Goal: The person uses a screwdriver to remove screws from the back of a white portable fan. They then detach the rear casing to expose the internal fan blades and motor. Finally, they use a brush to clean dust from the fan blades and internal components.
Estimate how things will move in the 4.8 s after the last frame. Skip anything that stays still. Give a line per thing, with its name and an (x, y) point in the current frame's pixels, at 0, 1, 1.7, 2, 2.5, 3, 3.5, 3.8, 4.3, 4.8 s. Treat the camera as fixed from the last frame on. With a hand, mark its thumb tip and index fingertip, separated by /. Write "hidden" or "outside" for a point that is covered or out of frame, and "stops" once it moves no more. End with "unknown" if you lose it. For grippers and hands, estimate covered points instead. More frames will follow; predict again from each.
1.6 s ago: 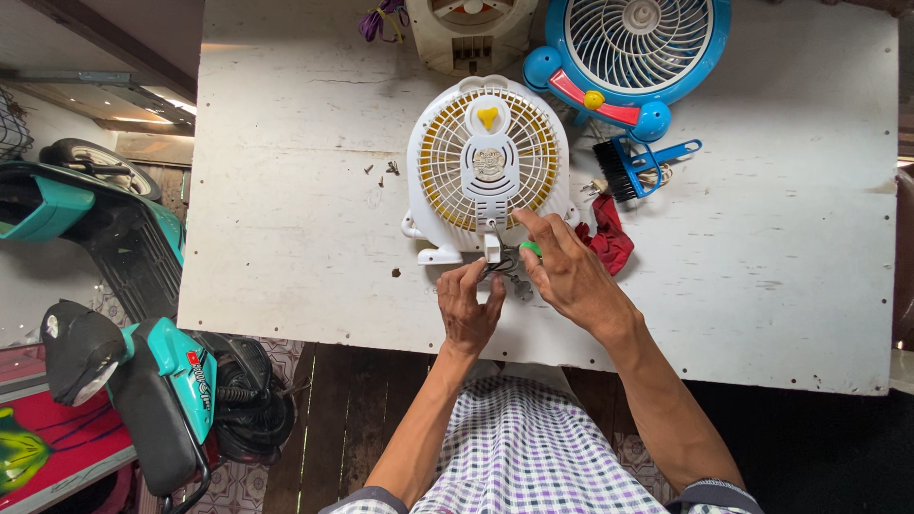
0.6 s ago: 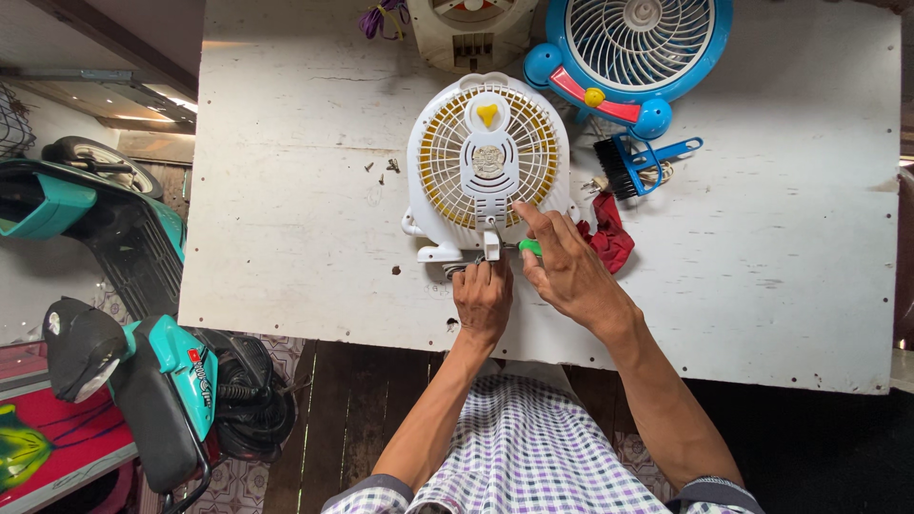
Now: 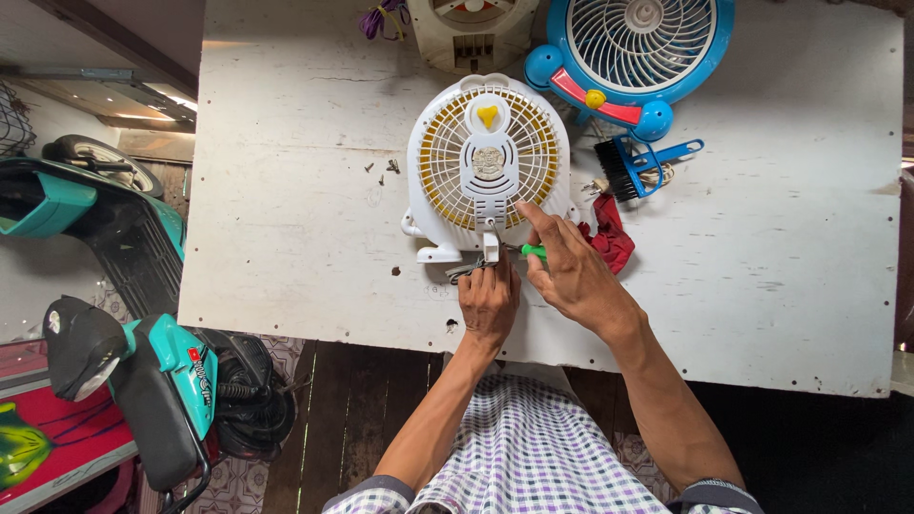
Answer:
green-handled screwdriver: (531, 250) (534, 250) (536, 251) (536, 251) (535, 252) (526, 246) (525, 246) (529, 247) (531, 246) (415, 198)
left hand: (510, 266)/(498, 243) (511, 267)/(497, 241) (509, 258)/(498, 239) (508, 266)/(502, 252) (505, 270)/(499, 251) (505, 266)/(499, 250) (505, 268)/(498, 248) (514, 260)/(508, 260) (506, 260)/(497, 253) (403, 220)/(395, 211)
right hand: (530, 261)/(522, 201) (540, 268)/(525, 205) (542, 268)/(527, 207) (540, 267)/(527, 206) (531, 267)/(530, 206) (524, 262)/(522, 213) (523, 261)/(521, 235) (531, 257)/(524, 229) (532, 240)/(540, 211) (442, 216)/(423, 194)

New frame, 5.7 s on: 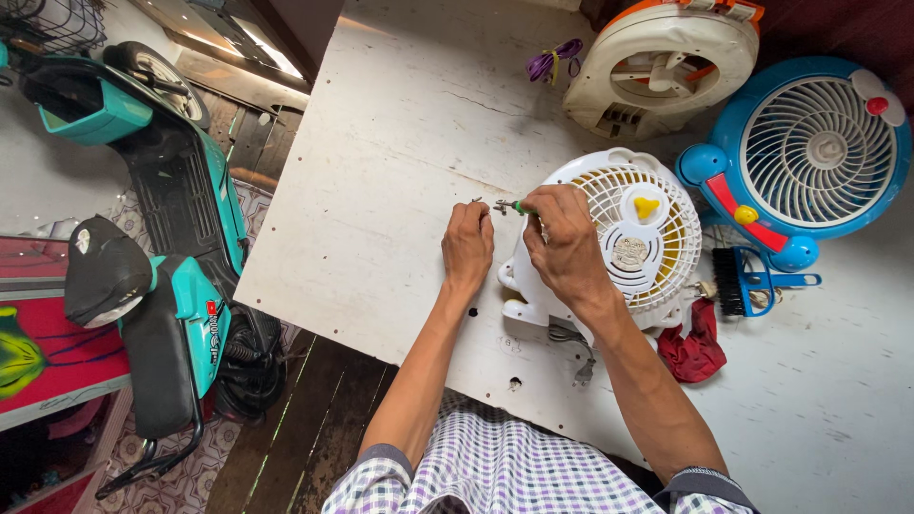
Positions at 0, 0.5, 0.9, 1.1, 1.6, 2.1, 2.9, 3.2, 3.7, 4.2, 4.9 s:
green-handled screwdriver: (521, 207) (542, 221) (561, 271) (558, 301) (542, 335) (536, 327) (520, 334) stops
left hand: (487, 217)/(485, 210) (492, 221)/(492, 210) (515, 269)/(518, 255) (515, 291)/(522, 279) (511, 329)/(519, 312) (513, 327)/(520, 305) stops
right hand: (528, 222)/(525, 207) (542, 230)/(547, 210) (560, 285)/(566, 259) (555, 312)/(561, 286) (537, 344)/(541, 321) (529, 336)/(533, 313) (518, 344)/(520, 326) (519, 339)/(530, 327) (524, 339)/(518, 320) (516, 334)/(514, 310) (510, 333)/(518, 310)

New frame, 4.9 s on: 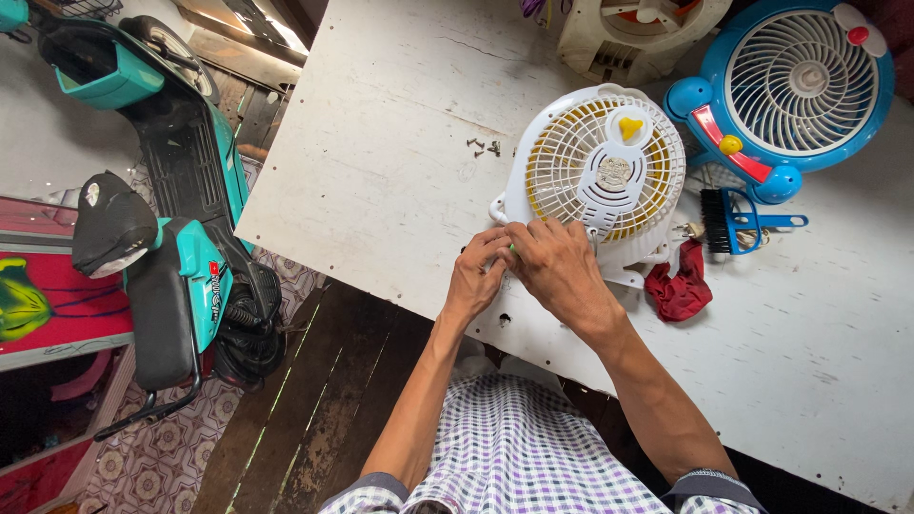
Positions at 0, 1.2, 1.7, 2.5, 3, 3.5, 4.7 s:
right hand: (504, 254)/(511, 231) (509, 258)/(518, 239) (509, 262)/(510, 235) (510, 262)/(523, 242) (510, 258)/(515, 231) (515, 263)/(517, 234) (527, 264)/(504, 230)

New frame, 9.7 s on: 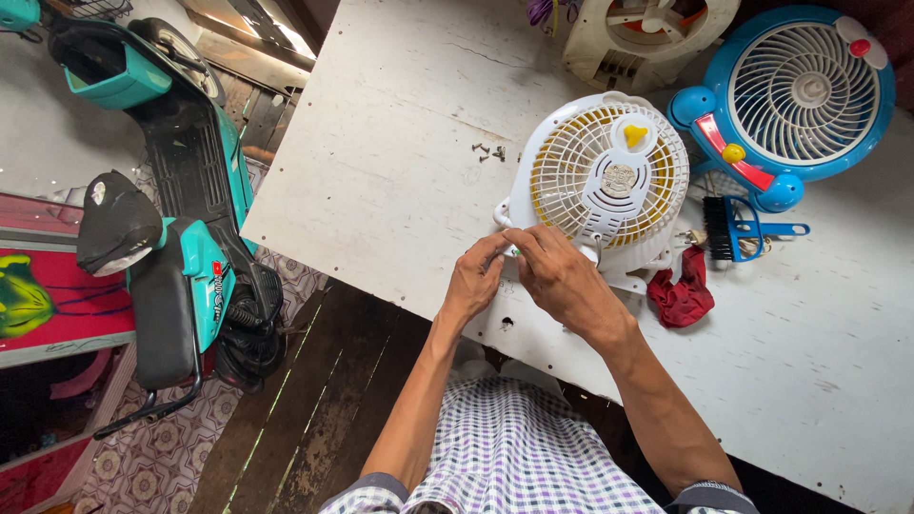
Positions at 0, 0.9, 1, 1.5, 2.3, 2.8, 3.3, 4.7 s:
green-handled screwdriver: (520, 253) (527, 249) (529, 247) (532, 250) (620, 253) (743, 269) (751, 278) (742, 274)
left hand: (499, 259)/(510, 234) (508, 254)/(515, 245) (507, 253)/(515, 245) (510, 265)/(517, 242) (556, 233)/(560, 218) (636, 244)/(656, 223) (672, 278)/(688, 258) (682, 292)/(705, 266)
right hand: (522, 261)/(507, 232) (533, 261)/(521, 230) (529, 258)/(525, 230) (538, 255)/(533, 229) (605, 268)/(614, 245) (715, 278)/(735, 262) (707, 309)/(732, 272) (691, 288)/(709, 268)

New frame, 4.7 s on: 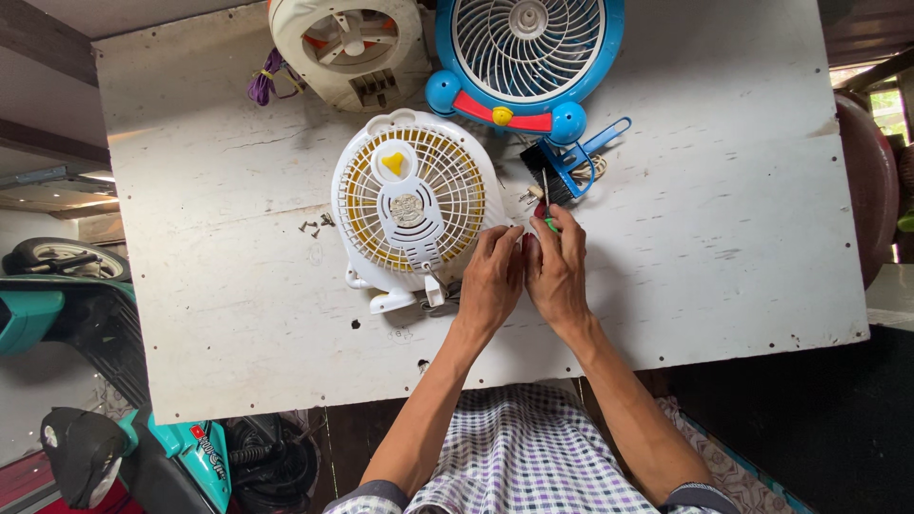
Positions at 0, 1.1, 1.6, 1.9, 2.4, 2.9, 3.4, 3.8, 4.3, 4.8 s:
green-handled screwdriver: (550, 217) (529, 234) stops
left hand: (519, 258)/(518, 227) (344, 238)/(332, 229) (349, 238)/(343, 222) (350, 238)/(343, 223) (353, 240)/(339, 228) (339, 236)/(340, 224) (325, 241)/(337, 221) (311, 247)/(328, 229) stops
right hand: (533, 243)/(534, 219) (454, 204)/(484, 165) (450, 206)/(481, 166) (448, 208)/(479, 167) (450, 211)/(483, 170) (475, 200)/(477, 170) (487, 196)/(491, 165) (488, 194)/(490, 161) (433, 309)/(476, 264) (435, 294)/(461, 246)

